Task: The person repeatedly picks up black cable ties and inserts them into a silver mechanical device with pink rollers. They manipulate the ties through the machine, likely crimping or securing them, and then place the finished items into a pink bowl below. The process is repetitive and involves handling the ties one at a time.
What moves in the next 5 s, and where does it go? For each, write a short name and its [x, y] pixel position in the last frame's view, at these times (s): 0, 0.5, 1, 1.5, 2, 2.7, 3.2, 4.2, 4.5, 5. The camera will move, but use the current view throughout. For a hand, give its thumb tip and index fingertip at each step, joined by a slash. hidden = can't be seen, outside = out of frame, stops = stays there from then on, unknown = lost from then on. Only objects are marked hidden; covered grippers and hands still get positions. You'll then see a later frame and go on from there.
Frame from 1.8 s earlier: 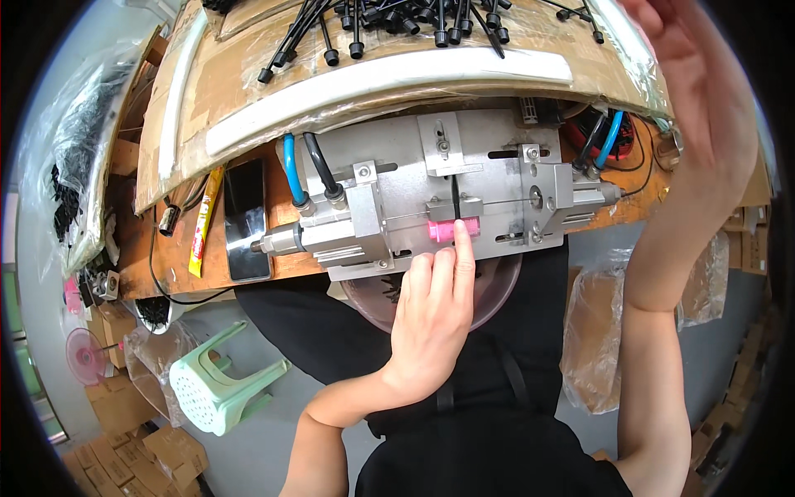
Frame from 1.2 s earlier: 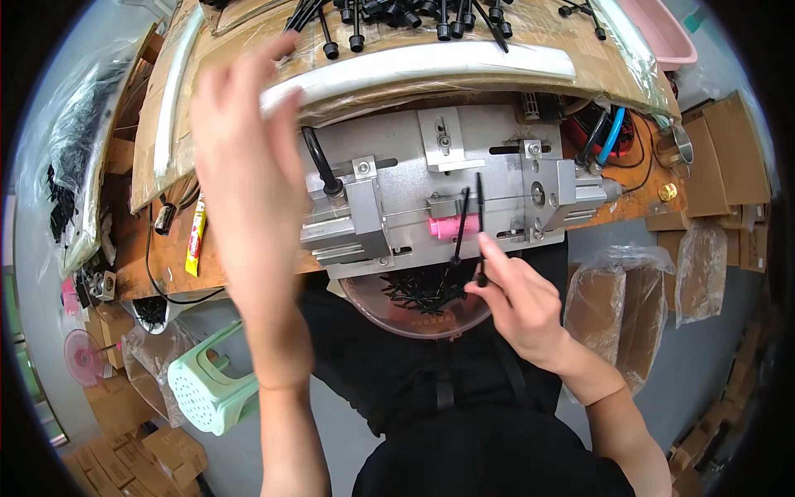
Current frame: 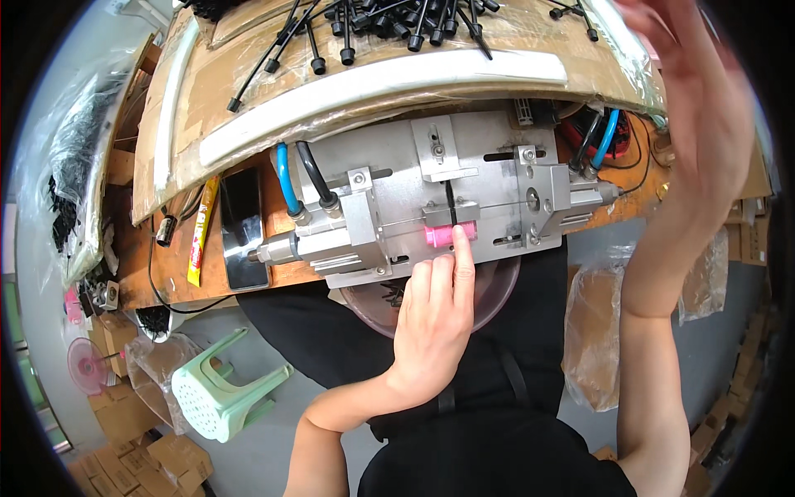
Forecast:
black cable tie: hidden [471, 240] [454, 245] hidden hidden hidden hidden hidden hidden hidden
black cable tie: [312, 40] [312, 40] [325, 35] [327, 73] [333, 140] [452, 220] hidden hidden hidden hidden
black cable tie: hidden hidden hidden hidden hidden [530, 244] [459, 230] hidden hidden hidden
black cable tie: [258, 66] [258, 66] [258, 66] [258, 66] [258, 66] [258, 66] [254, 70] [455, 255] hidden hidden
black cable tie: [345, 25] [345, 25] [345, 25] [345, 25] [345, 25] [345, 25] [345, 25] [345, 25] [352, 36] [333, 36]
left hand: [452, 288]/[456, 231] [391, 193]/[398, 121] [326, 67]/[315, 63] [324, 38]/[331, 29] [366, 241]/[356, 169] [442, 291]/[450, 223] [229, 124]/[242, 95] [381, 106]/[377, 52] [355, 83]/[362, 55] [345, 136]/[348, 77]

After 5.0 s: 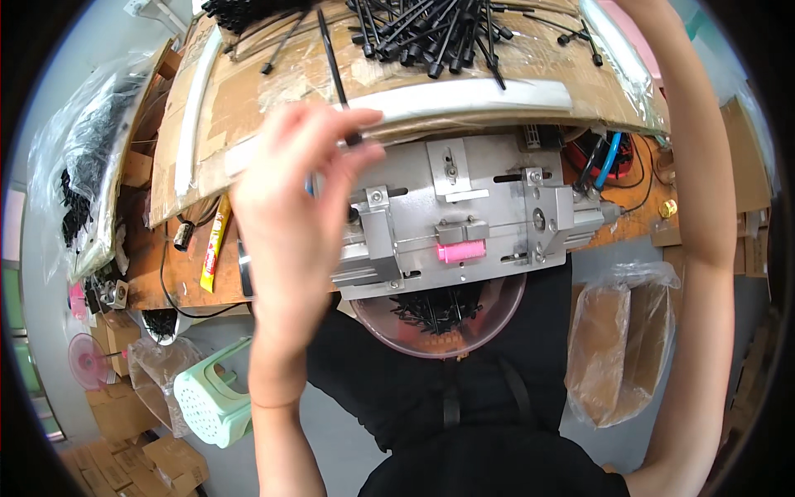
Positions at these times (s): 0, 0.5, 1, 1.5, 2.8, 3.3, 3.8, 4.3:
black cable tie: [335, 75] [452, 239] [456, 250] hidden hidden hidden hidden hidden
black cable tie: hidden [654, 49] [463, 252] [451, 253] hidden hidden hidden hidden
black cable tie: hidden hidden hidden hidden [635, 58] [483, 249] [454, 249] hidden
left hand: [348, 166]/[350, 113] [453, 298]/[454, 247] [440, 322]/[432, 264] [347, 259]/[339, 181] [447, 301]/[451, 248] [450, 321]/[434, 259] [372, 232]/[367, 165] [339, 62]/[347, 38]
right hand: outside [682, 85]/[662, 53] [469, 302]/[466, 261] [468, 304]/[454, 247] [689, 114]/[650, 69] [483, 297]/[485, 251] [468, 293]/[455, 237] outside

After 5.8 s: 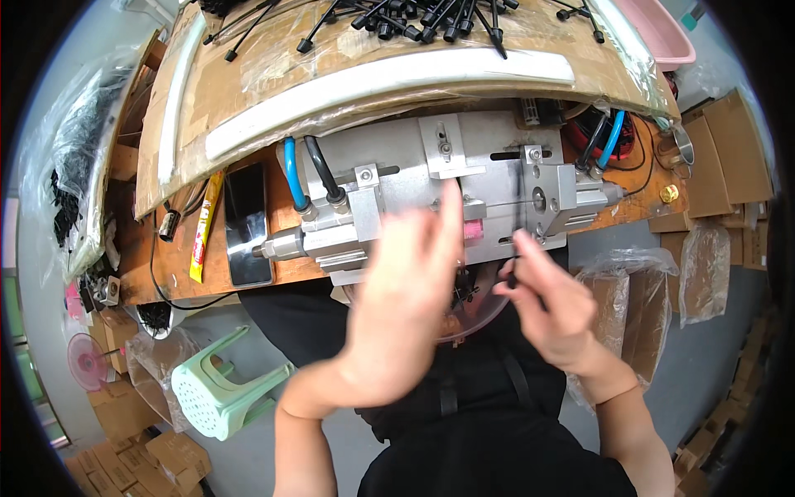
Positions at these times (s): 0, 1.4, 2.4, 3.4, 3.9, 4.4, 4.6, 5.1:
black cable tie: [322, 21] [458, 213] hidden hidden hidden hidden hidden hidden
black cable tie: hidden hidden [316, 34] [460, 227] hidden hidden hidden hidden
black cable tie: hidden hidden [556, 25] [484, 229] [460, 227] hidden hidden hidden
left hand: [429, 251]/[444, 181] [453, 276]/[461, 217] [334, 89]/[322, 73] [442, 305]/[443, 245] [404, 229]/[401, 148] [331, 11]/[321, 10] outside [450, 292]/[454, 231]

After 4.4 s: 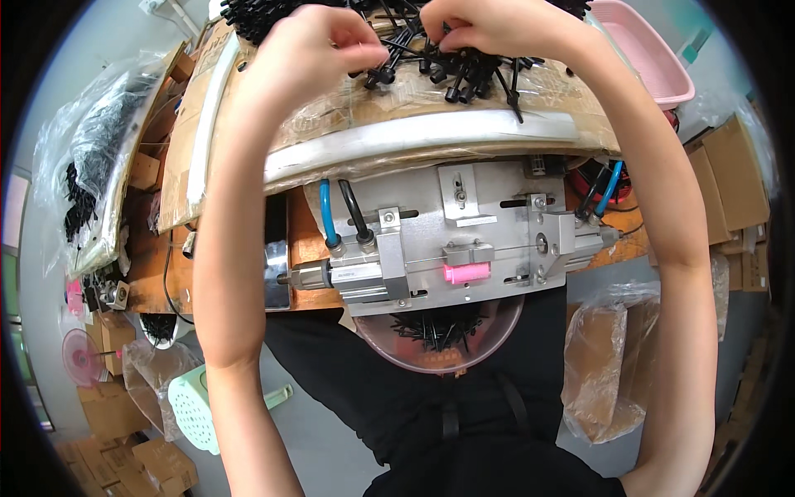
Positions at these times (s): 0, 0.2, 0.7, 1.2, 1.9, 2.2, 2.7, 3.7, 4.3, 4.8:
black cable tie: hidden hidden [657, 78] [573, 277] [477, 272] hidden hidden hidden hidden hidden
black cable tie: hidden hidden hidden hidden hidden [310, 24] [453, 228] hidden hidden hidden
black cable tie: hidden hidden hidden hidden hidden hidden [434, 111] [424, 116] [511, 269] [476, 256]
left hand: [372, 51]/[361, 47] outside [462, 326]/[472, 272] [466, 306]/[473, 246] [311, 44]/[322, 42] [261, 40]/[281, 30] [441, 305]/[450, 250] [373, 108]/[390, 97] [480, 333]/[487, 308] [468, 317]/[479, 265]
right hand: [448, 35]/[440, 30] outside [688, 82]/[642, 52] [542, 296]/[567, 250] [500, 176]/[480, 140] outside outside [471, 320]/[474, 272] [492, 299]/[491, 284] [520, 289]/[511, 289]

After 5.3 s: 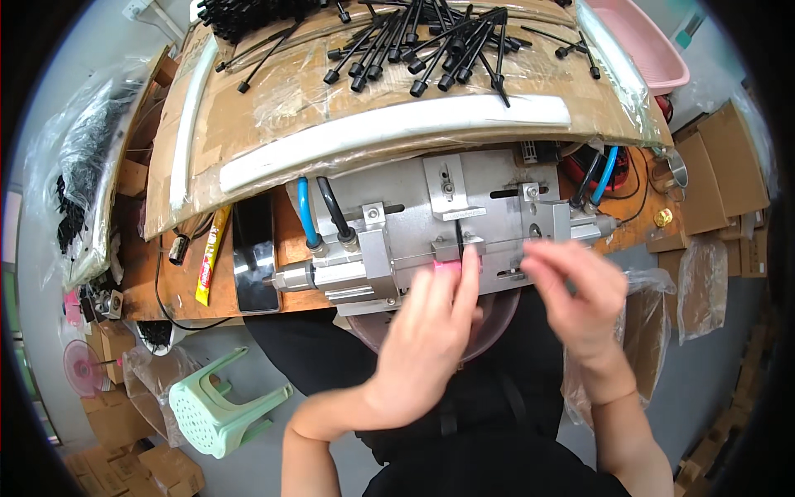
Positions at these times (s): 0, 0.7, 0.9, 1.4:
black cable tie: hidden hidden [303, 3] [464, 249]
left hand: [448, 295]/[469, 236] [317, 40]/[335, 36] [279, 22]/[296, 13] [457, 312]/[462, 259]
right hand: [528, 253]/[532, 240] outside outside [671, 122]/[626, 83]

